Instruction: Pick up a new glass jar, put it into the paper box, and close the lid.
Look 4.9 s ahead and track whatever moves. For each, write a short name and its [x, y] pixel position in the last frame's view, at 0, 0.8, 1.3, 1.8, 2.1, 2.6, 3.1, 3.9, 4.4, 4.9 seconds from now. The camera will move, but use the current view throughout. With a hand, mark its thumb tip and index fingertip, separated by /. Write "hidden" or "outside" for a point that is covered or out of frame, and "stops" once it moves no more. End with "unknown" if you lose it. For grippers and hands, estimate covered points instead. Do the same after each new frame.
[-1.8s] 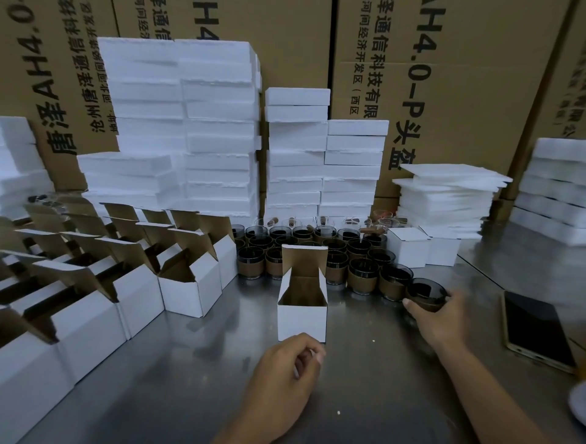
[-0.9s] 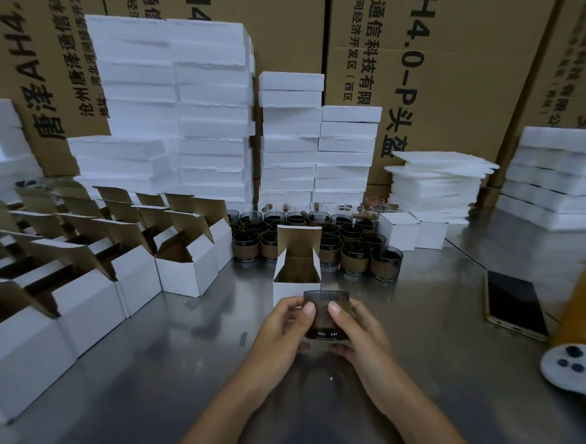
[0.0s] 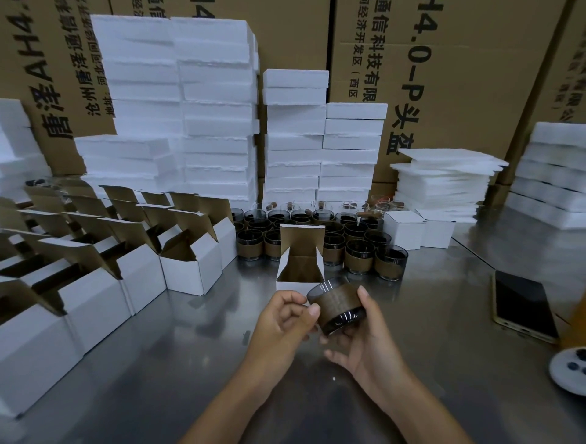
dark glass jar with brown sleeve: [336, 305] [334, 306] [332, 302] [333, 303] [338, 307] [335, 319] [336, 302] [335, 293] [343, 285] [348, 281]
small white paper box: [299, 277] [299, 277] [299, 277] [299, 277] [299, 277] [299, 277] [299, 277] [301, 294] [342, 323] [338, 325]
left hand: [319, 309]/[310, 305] [308, 301]/[326, 304] [324, 324]/[315, 286] [318, 312]/[316, 285] [315, 312]/[323, 291] [323, 314]/[324, 296] [306, 302]/[302, 279] [309, 310]/[311, 295] [329, 327]/[321, 324] [333, 322]/[321, 323]
right hand: [355, 290]/[315, 306] [311, 323]/[339, 285] [315, 327]/[337, 284] [313, 322]/[333, 285] [339, 298]/[330, 297] [339, 289]/[319, 311] [317, 319]/[345, 284] [316, 318]/[345, 272] [324, 311]/[353, 263] [335, 301]/[347, 284]

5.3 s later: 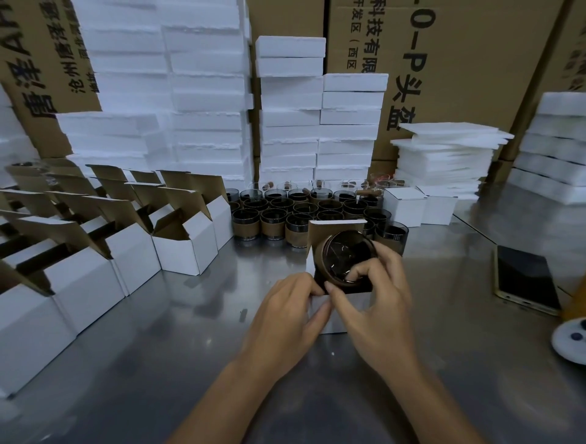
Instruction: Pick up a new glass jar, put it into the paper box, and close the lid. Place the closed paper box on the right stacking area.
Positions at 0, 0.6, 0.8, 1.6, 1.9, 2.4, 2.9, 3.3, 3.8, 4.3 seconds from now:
dark glass jar with brown sleeve: [345, 260] [331, 280] [327, 282] hidden hidden hidden hidden hidden hidden hidden
small white paper box: [337, 298] [333, 298] [332, 298] [331, 303] [331, 304] [325, 304] [322, 301] [317, 295] [343, 264] [469, 214]
left hand: [329, 298]/[318, 297] [326, 294]/[314, 297] [325, 289]/[326, 273] [313, 283]/[315, 241] [314, 286]/[322, 267] [303, 272]/[312, 268] [305, 280]/[295, 245] [308, 279]/[294, 246] [295, 276]/[296, 262] [302, 284]/[307, 277]
right hand: [330, 285]/[348, 281] [334, 284]/[329, 299] [339, 274]/[324, 277] [339, 285]/[339, 248] [361, 257]/[335, 253] [320, 284]/[329, 265] [343, 274]/[335, 260] [291, 318]/[328, 258] [335, 284]/[375, 231] [451, 223]/[497, 197]

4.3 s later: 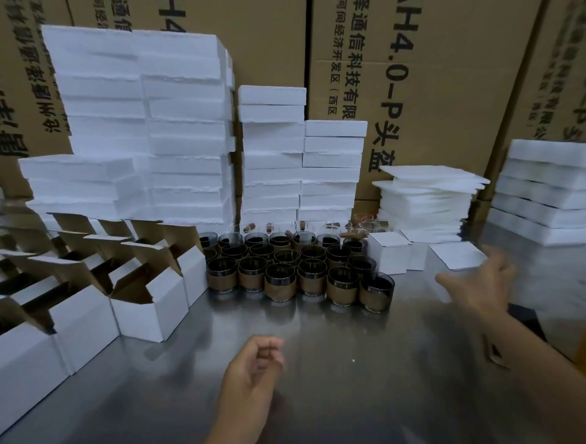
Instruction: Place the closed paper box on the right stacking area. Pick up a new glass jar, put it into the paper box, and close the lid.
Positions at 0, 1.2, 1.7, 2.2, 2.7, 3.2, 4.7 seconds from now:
small white paper box: [455, 268] [435, 267] stops
small white paper box: [149, 304] [149, 304] [142, 304] [172, 304] [267, 334] [269, 335] [265, 343]
dark glass jar with brown sleeve: [376, 293] [376, 293] [376, 293] [376, 293] [376, 293] [376, 294] [302, 367]
left hand: [279, 355]/[285, 348] [261, 350]/[269, 344] [144, 309]/[137, 285] [172, 311]/[176, 301] [279, 327]/[274, 313] [291, 379]/[297, 380] [283, 370]/[295, 348]
right hand: [437, 276]/[481, 249] [316, 351]/[313, 343] [325, 364]/[319, 365] [326, 359]/[321, 362] [329, 354]/[324, 354] [365, 314]/[371, 291] [305, 365]/[291, 349]

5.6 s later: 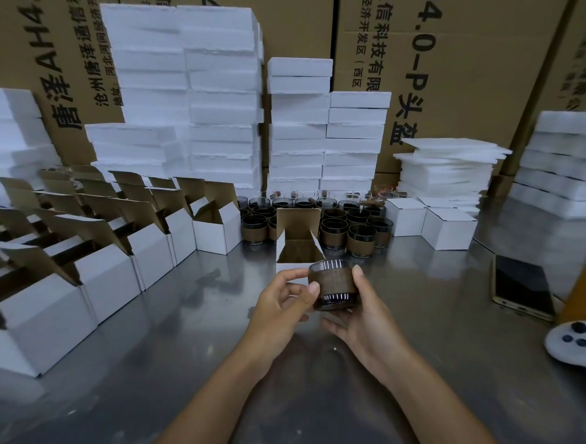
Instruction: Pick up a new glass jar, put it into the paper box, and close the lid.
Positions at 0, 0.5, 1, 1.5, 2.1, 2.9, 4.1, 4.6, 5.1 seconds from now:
small white paper box: [299, 261] [299, 261] [299, 261] [299, 261] [299, 261] [299, 261] [335, 303] [340, 308] [335, 308]
dark glass jar with brown sleeve: [333, 285] [342, 292] [330, 283] [326, 278] [333, 288] [338, 290] [342, 263] [345, 269] [333, 290]
left hand: [317, 286]/[316, 272] [306, 293]/[325, 284] [308, 277]/[316, 266] [316, 292]/[308, 262] [304, 281]/[321, 270] [310, 285]/[320, 267] [322, 294]/[314, 296] [331, 304]/[320, 302] [329, 302]/[317, 303]
right hand: [351, 269]/[318, 274] [319, 291]/[349, 268] [311, 300]/[339, 265] [313, 307]/[339, 263] [335, 277]/[340, 268] [354, 266]/[335, 279] [338, 275]/[354, 264] [336, 282]/[337, 277] [336, 287]/[331, 303]

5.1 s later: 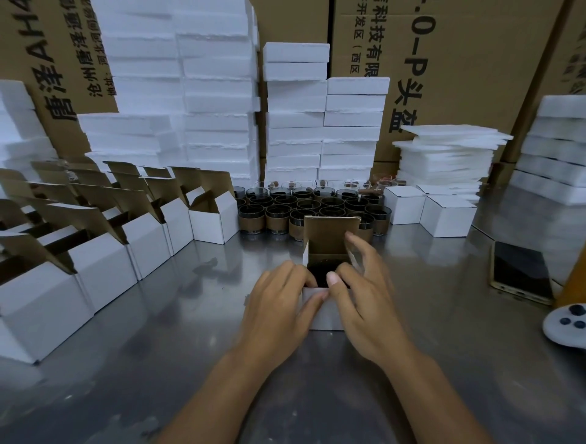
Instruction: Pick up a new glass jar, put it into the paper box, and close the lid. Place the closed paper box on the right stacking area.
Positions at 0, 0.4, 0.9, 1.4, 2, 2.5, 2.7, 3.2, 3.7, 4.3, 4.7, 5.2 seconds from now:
small white paper box: [330, 293] [330, 293] [328, 296] [328, 297] [324, 296] [322, 294] [322, 295] [386, 275] [415, 224] [413, 214] stops
left hand: [324, 287]/[312, 289] [310, 260]/[301, 235] [308, 272]/[305, 234] [296, 253]/[313, 256] [296, 261]/[309, 255] [298, 273]/[305, 251] [303, 275]/[305, 251] [307, 276]/[307, 261] [306, 276]/[305, 262] [308, 272]/[306, 260] [255, 250]/[258, 249] [209, 229]/[204, 207]
right hand: [331, 272]/[327, 289] [356, 253]/[361, 241] [341, 273]/[344, 235] [339, 261]/[336, 254] [323, 273]/[333, 258] [334, 271]/[331, 259] [297, 302]/[326, 250] [375, 278]/[401, 239] [406, 225]/[431, 212] [389, 227]/[399, 208] [353, 267]/[349, 261] [340, 268]/[339, 269]

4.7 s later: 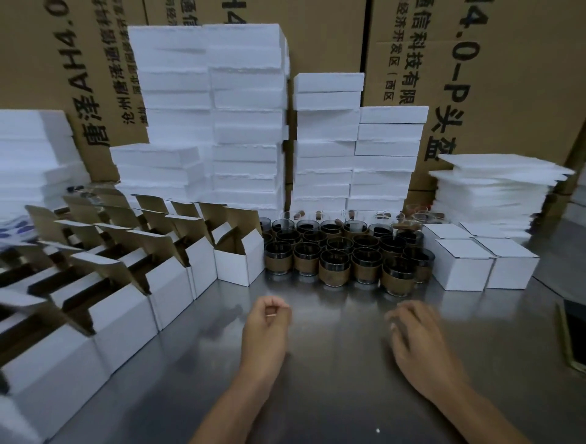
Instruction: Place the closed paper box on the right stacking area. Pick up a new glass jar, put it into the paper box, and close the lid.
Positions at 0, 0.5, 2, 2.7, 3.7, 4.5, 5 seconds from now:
small white paper box: [239, 255] [239, 256] [334, 300] stops
dark glass jar with brown sleeve: [398, 277] [398, 277] [398, 277] [402, 292] [365, 340] [377, 330] [371, 325]
left hand: [284, 305]/[288, 305] [234, 271]/[229, 245] [366, 341]/[372, 324] [340, 351]/[350, 348] [349, 333]/[362, 327] [355, 334]/[361, 329] [343, 327]/[349, 326]
right hand: [395, 328]/[389, 320] [380, 329]/[379, 330] [394, 317]/[395, 291] [384, 290]/[403, 295] [380, 327]/[354, 322] [400, 313]/[355, 313] [397, 319]/[354, 316]

